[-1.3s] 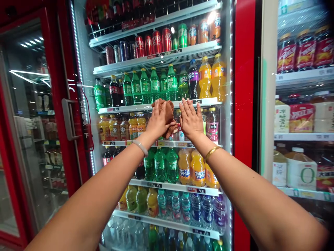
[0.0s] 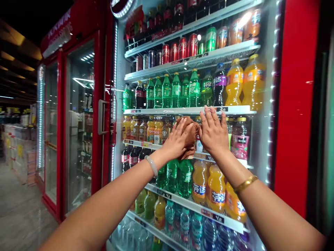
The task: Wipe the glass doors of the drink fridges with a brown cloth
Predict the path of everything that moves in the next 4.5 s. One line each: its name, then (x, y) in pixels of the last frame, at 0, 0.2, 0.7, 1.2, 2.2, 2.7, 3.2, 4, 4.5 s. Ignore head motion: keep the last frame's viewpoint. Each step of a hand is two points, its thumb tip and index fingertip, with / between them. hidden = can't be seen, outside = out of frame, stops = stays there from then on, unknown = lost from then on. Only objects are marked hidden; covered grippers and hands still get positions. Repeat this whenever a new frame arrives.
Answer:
brown cloth: (189, 137) (188, 136) (171, 116) (167, 122) (157, 119) (150, 116) (143, 118) (143, 111) (134, 108)
left hand: (190, 145)/(193, 123) (193, 147)/(193, 124) (179, 127)/(171, 105) (163, 132)/(167, 115) (151, 126)/(157, 116) (148, 123)/(150, 110) (139, 124)/(144, 114) (144, 124)/(147, 110) (120, 118)/(122, 106)
right hand: (199, 127)/(201, 111) (199, 127)/(200, 110) (188, 119)/(187, 104) (173, 121)/(173, 106) (172, 123)/(173, 108) unknown

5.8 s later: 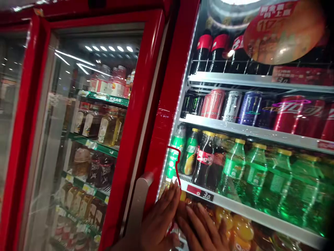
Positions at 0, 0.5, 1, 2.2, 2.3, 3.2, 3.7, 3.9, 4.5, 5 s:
brown cloth: (193, 214) (185, 186) (200, 186) (267, 155) (265, 152) (315, 180) outside outside outside outside
left hand: (177, 244)/(177, 194) (181, 207)/(175, 169) (195, 178)/(189, 143) (264, 168)/(252, 123) (272, 165)/(260, 120) (291, 189)/(284, 141) outside outside outside outside

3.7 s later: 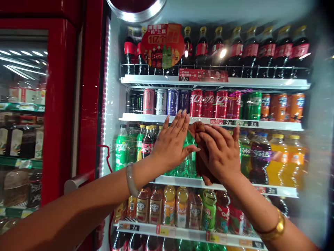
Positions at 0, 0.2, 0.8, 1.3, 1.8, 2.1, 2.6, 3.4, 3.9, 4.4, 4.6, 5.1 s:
brown cloth: (202, 152) (205, 152) (224, 156) (225, 154) (235, 154) (245, 136) (250, 138) (290, 151) (301, 151) (314, 150) (311, 124) (326, 110)
left hand: (201, 150)/(193, 114) (215, 148)/(203, 113) (217, 159)/(213, 124) (212, 153)/(212, 126) (211, 152)/(217, 127) (212, 151)/(220, 127) (214, 148)/(222, 125) (263, 133)/(277, 109) (267, 136)/(284, 114) (276, 146)/(288, 124) (302, 131)/(308, 102) (303, 111)/(312, 87)
right hand: (198, 144)/(197, 133) (206, 138)/(201, 126) (217, 150)/(215, 136) (220, 148)/(218, 137) (231, 146)/(228, 140) (243, 126)/(241, 124) (250, 126)/(248, 125) (283, 133)/(282, 132) (291, 137)/(290, 135) (302, 136)/(299, 133) (314, 109)/(316, 105) (331, 95)/(333, 86)

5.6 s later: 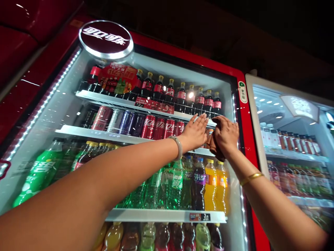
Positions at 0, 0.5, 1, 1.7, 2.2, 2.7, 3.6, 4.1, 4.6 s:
brown cloth: (215, 140) (208, 138) (191, 131) (173, 132) (157, 127) (135, 126) (71, 129) (41, 120) (53, 94)
left hand: (207, 134)/(208, 120) (197, 131)/(199, 116) (186, 129)/(188, 115) (153, 123)/(155, 107) (137, 126)/(143, 110) (109, 123)/(114, 105) (53, 127)/(63, 108) (28, 111)/(34, 91) (24, 108)/(31, 87)
right hand: (218, 128)/(216, 120) (211, 124)/(208, 116) (192, 114)/(190, 109) (169, 119)/(166, 112) (154, 112)/(153, 105) (131, 112)/(131, 104) (64, 109)/(55, 97) (28, 104)/(16, 95) (33, 71)/(41, 68)

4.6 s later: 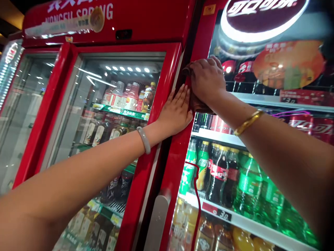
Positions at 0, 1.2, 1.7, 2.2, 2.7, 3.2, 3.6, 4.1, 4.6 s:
brown cloth: (197, 94) (187, 187) (180, 212) outside outside outside outside outside outside
red-framed glass Coca-Cola fridge door: (261, 244) (261, 244) (261, 244) (261, 244) (261, 244) (261, 244) (261, 244) (261, 244) outside
left hand: (189, 111)/(191, 90) (171, 178)/(175, 157) (164, 205)/(167, 177) outside/(164, 232) outside outside outside outside/(150, 237) outside
right hand: (191, 73)/(191, 69) (182, 184)/(169, 171) (177, 208)/(166, 196) outside/(164, 235) outside outside outside/(165, 237) outside/(171, 230) (152, 226)/(159, 231)

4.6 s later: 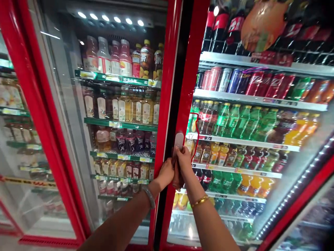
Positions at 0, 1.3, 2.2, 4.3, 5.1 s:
red-framed glass Coca-Cola fridge door: (235, 159) outside hidden hidden hidden

